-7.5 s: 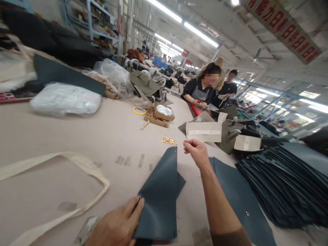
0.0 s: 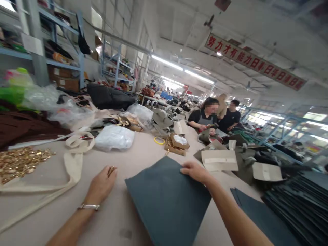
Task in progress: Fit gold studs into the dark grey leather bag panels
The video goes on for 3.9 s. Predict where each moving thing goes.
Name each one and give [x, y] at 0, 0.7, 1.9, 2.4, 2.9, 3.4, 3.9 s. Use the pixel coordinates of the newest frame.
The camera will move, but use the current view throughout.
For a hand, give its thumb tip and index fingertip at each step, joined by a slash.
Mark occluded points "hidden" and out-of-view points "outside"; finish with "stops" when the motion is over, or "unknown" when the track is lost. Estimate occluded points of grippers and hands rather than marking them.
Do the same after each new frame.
thin stack of dark grey leather panels: [168, 200] [181, 215] [181, 215] [169, 221] outside [159, 241] [156, 232]
handful of gold studs: [111, 171] outside hidden hidden outside outside hidden
gold stud: hidden outside outside outside outside [162, 238] [157, 235]
left hand: [119, 169]/[119, 173] outside outside unknown
right hand: [184, 172]/[182, 171] outside outside [198, 214]/[195, 215] outside [163, 237]/[163, 238] [158, 233]/[157, 235]

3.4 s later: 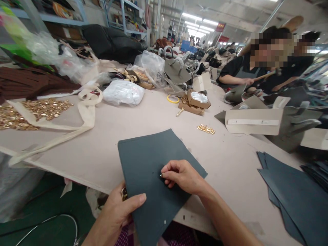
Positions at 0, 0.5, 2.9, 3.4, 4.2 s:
thin stack of dark grey leather panels: [155, 178] [153, 171] [186, 178] [185, 180] [182, 176]
gold stud: [161, 176] [156, 173] [186, 187] stops
left hand: [148, 190]/[145, 173] [146, 179]/[143, 183] [167, 210]/[187, 195] [177, 209]/[188, 195] [180, 208]/[188, 196]
right hand: [162, 175]/[163, 176] [156, 172]/[157, 173] [215, 133]/[214, 133] [199, 171]/[198, 172] [190, 188]/[189, 189]

